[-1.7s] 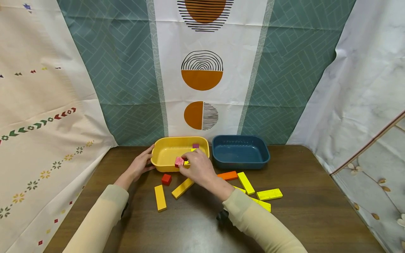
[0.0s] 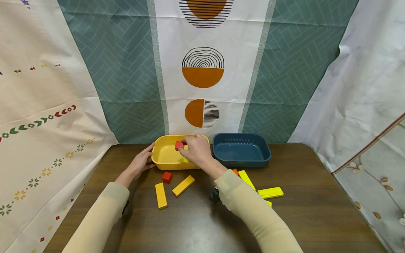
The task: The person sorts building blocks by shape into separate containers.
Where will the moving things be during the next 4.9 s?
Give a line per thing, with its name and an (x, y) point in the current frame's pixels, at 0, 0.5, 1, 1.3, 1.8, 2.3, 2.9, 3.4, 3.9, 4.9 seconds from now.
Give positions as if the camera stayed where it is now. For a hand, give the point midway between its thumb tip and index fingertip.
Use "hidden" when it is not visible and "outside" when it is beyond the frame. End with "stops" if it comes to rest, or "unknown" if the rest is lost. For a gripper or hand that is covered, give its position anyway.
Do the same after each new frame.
small red cube: (179, 146) (177, 149) (174, 151) (173, 152) (170, 156) stops
right hand: (179, 146) (177, 150) (173, 152) (172, 152) (175, 149) (182, 144) (190, 144) (179, 157) (171, 170) (167, 179)

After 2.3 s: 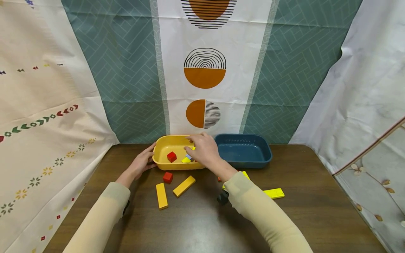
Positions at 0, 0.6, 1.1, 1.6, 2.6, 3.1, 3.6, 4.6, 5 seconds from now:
small red cube: (168, 177) (168, 177) (168, 177) (168, 177) (168, 177) (167, 177) (167, 177) (172, 170) (176, 164)
right hand: (183, 144) (191, 144) (181, 157) (172, 170) (168, 179) (168, 180) (168, 180) (172, 171) (175, 165)

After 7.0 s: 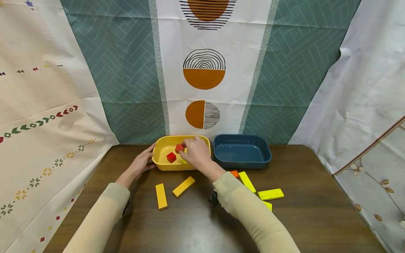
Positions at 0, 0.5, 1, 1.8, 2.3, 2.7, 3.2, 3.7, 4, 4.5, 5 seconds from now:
small red cube: (179, 148) (170, 162) stops
right hand: (179, 150) (178, 148) (179, 146) (194, 138) (219, 132) (238, 129) (260, 126) (274, 128) (274, 132) (270, 142) (269, 146)

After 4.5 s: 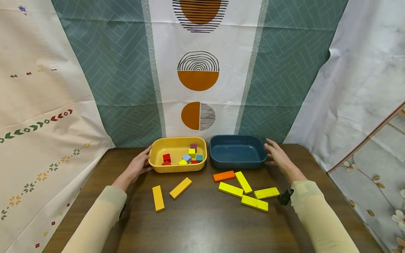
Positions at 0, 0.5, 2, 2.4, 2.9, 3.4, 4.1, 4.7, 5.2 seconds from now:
left hand: (148, 151) (148, 151) (122, 144) (129, 154) (145, 174) (152, 191) (157, 196) stops

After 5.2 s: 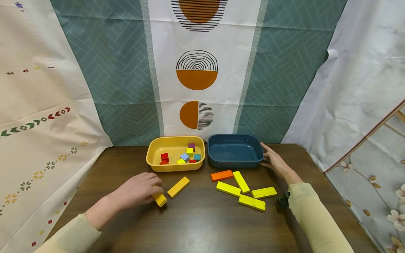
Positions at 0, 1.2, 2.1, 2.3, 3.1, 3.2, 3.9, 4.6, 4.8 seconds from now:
long orange-yellow block: (158, 197) (192, 168) (216, 148) (219, 145) (223, 147) (223, 157) (234, 152) stops
left hand: (156, 196) (193, 171) (214, 150) (218, 146) (221, 146) (220, 145) (214, 140) (205, 142) (200, 148)

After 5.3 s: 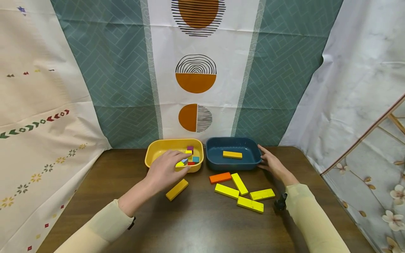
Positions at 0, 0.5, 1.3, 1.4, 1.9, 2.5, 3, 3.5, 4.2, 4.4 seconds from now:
long orange-yellow block: (177, 190) (177, 190) (177, 189) (177, 189) (177, 189) (177, 189) (178, 189) (188, 191) (198, 177) (200, 173)
left hand: (188, 163) (180, 182) (171, 196) (171, 197) (171, 197) (170, 197) (170, 196) (179, 194) (190, 181) (191, 176)

